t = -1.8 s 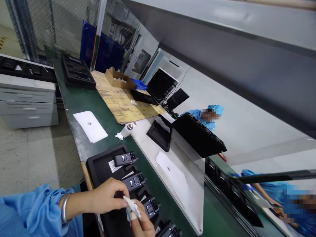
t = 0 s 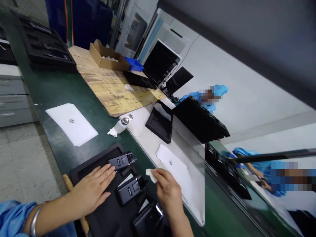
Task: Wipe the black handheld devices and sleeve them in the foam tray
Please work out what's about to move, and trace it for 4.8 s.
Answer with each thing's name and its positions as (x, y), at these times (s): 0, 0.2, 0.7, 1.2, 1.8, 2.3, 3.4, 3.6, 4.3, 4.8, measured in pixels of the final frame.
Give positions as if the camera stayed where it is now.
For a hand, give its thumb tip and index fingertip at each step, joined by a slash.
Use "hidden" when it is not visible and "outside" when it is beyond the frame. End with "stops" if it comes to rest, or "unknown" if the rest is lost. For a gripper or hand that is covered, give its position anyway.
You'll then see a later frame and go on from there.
white cleaning wipe: (152, 174) (149, 183) (145, 192) (161, 210) (164, 223) outside outside outside (146, 227) (140, 211)
left hand: (108, 194)/(118, 178) (114, 228)/(131, 209) (117, 231)/(135, 210) outside outside outside outside outside outside outside/(130, 221)
right hand: (159, 177)/(148, 171) (159, 185)/(149, 178) (154, 195)/(143, 189) (172, 214)/(160, 205) (175, 231)/(161, 218) outside outside outside outside/(145, 220) (144, 220)/(137, 206)

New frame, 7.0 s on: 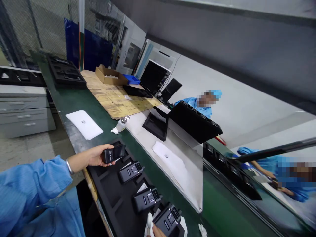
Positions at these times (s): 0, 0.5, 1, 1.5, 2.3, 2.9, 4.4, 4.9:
white cleaning wipe: hidden hidden (148, 230) (148, 229) (149, 233) (152, 236) outside outside
black handheld device: (114, 154) (111, 160) stops
black handheld device: (147, 199) (147, 199) (147, 199) (147, 199) (147, 199) (151, 197) (139, 200) (139, 200)
black handheld device: (167, 219) (167, 219) (167, 219) (167, 219) (167, 219) (167, 219) (173, 215) (173, 221)
left hand: (115, 147)/(114, 157) (109, 158)/(105, 151) (135, 182)/(137, 159) (131, 165)/(130, 173) (123, 180)/(128, 159) (146, 206)/(152, 182) (168, 232)/(178, 205) (166, 235)/(178, 204)

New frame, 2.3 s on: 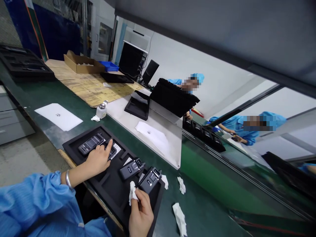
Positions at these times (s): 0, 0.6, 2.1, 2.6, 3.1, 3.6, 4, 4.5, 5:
white cleaning wipe: (133, 192) (135, 194) (150, 210) (147, 209) (148, 209) (152, 214) (158, 212) (144, 185) (141, 194)
black handheld device: (131, 169) (134, 166) (123, 170) stops
black handheld device: (150, 180) (150, 180) (154, 175) (154, 180) (156, 180) (147, 192) (146, 196) (143, 184) (143, 184)
left hand: (108, 160)/(110, 141) (130, 175)/(133, 155) (150, 189)/(157, 167) (149, 191)/(157, 166) (154, 190)/(152, 164) (144, 185)/(146, 190) (138, 209)/(134, 187) (129, 233)/(143, 213) (131, 234)/(139, 214)
right hand: (134, 196)/(133, 190) (137, 198)/(137, 192) (150, 213)/(152, 209) (149, 213)/(149, 209) (148, 214)/(149, 209) (153, 217)/(156, 215) (160, 217)/(161, 212) (148, 191)/(141, 183) (148, 193)/(141, 187)

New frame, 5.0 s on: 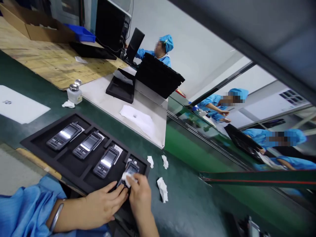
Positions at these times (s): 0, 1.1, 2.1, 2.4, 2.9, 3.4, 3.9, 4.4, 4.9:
white cleaning wipe: (127, 179) (102, 168) (105, 168) (106, 155) (107, 171) (96, 140) (82, 151) (93, 137) (88, 147)
left hand: (120, 217)/(127, 197) (100, 199)/(106, 178) (100, 199)/(107, 178) (100, 199)/(107, 178) (100, 199)/(108, 178) (83, 176)/(88, 159) (84, 175)/(88, 159) (84, 175)/(88, 159) (70, 171)/(78, 160)
right hand: (135, 177)/(128, 173) (109, 161)/(103, 157) (111, 169)/(104, 168) (112, 157)/(105, 156) (116, 171)/(108, 166) (102, 140)/(95, 139) (87, 152)/(80, 152) (98, 137)/(91, 136) (94, 149)/(85, 147)

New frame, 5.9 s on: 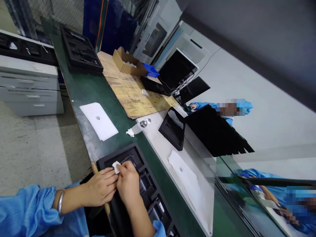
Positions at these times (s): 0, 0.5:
white cleaning wipe: (116, 167) (122, 172)
right hand: (130, 165)/(122, 160) (135, 172)/(127, 165)

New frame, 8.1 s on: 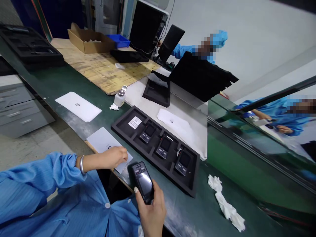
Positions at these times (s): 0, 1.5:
black handheld device: (143, 182) (129, 160)
white protective sleeve: (109, 147) (125, 159)
left hand: (127, 159)/(126, 163) (136, 168)/(138, 141)
right hand: (139, 188)/(152, 180) (141, 171)/(146, 157)

